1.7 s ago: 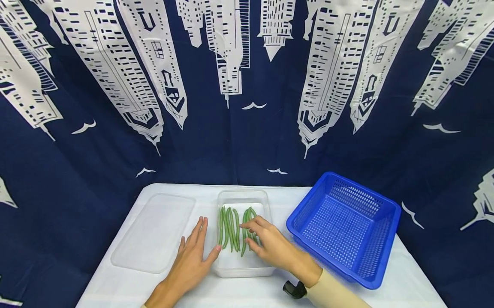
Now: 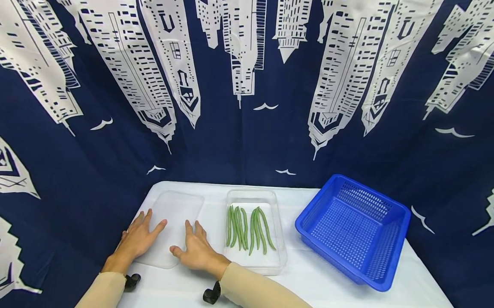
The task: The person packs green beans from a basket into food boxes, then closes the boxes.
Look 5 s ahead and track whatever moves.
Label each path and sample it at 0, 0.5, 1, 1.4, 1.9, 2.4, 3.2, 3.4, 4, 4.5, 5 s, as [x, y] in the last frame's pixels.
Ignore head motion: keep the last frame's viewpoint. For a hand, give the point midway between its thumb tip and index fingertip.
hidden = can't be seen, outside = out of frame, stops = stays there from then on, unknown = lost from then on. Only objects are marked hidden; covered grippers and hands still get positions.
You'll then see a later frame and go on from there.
translucent plastic lid: [164, 228] [167, 228] [167, 229] [170, 222] [182, 203] [194, 178] [228, 161] [236, 163] [251, 173] [256, 190] [257, 198]
left hand: [162, 214] [165, 214] [164, 211] [160, 202] [163, 190] [170, 177] [198, 171] [206, 173] [224, 185] [229, 195] [231, 205]
right hand: [183, 234] [184, 236] [186, 233] [194, 220] [211, 201] [230, 180] [267, 163] [276, 165] [294, 175] [297, 190] [295, 200]

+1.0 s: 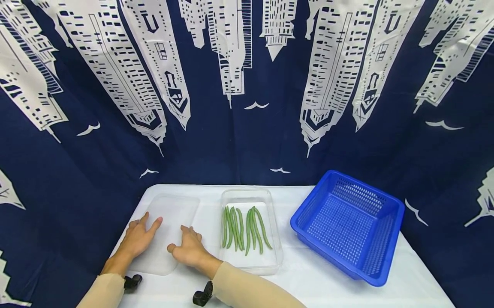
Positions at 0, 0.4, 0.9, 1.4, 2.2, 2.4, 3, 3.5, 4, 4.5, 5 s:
translucent plastic lid: [161, 233] [163, 226] [174, 205] [184, 180] [218, 162] [226, 164] [241, 174] [247, 190] [249, 199] [249, 202] [249, 206]
left hand: [157, 215] [153, 206] [155, 193] [160, 180] [188, 173] [196, 175] [216, 187] [220, 196] [223, 206] [226, 211] [228, 215]
right hand: [180, 236] [188, 222] [204, 203] [221, 181] [259, 163] [267, 164] [286, 174] [289, 189] [288, 199] [288, 201] [283, 210]

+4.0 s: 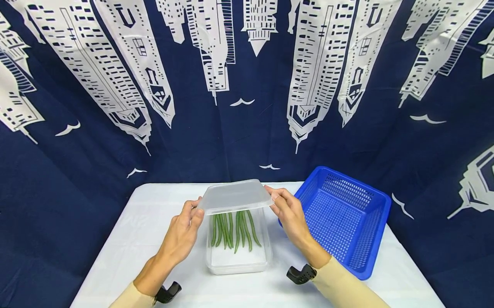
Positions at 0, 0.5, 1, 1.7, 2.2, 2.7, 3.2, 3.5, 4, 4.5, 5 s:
translucent plastic lid: [235, 197] [235, 200] [236, 204] [237, 213] [235, 222] [236, 225] stops
left hand: [209, 205] [212, 210] [214, 214] [217, 227] [218, 236] [218, 240] [218, 242] [217, 243] [222, 217] [231, 199] [235, 197]
right hand: [274, 196] [274, 198] [270, 207] [264, 221] [261, 232] [261, 238] [262, 242] [262, 242] [257, 216] [248, 196] [252, 196]

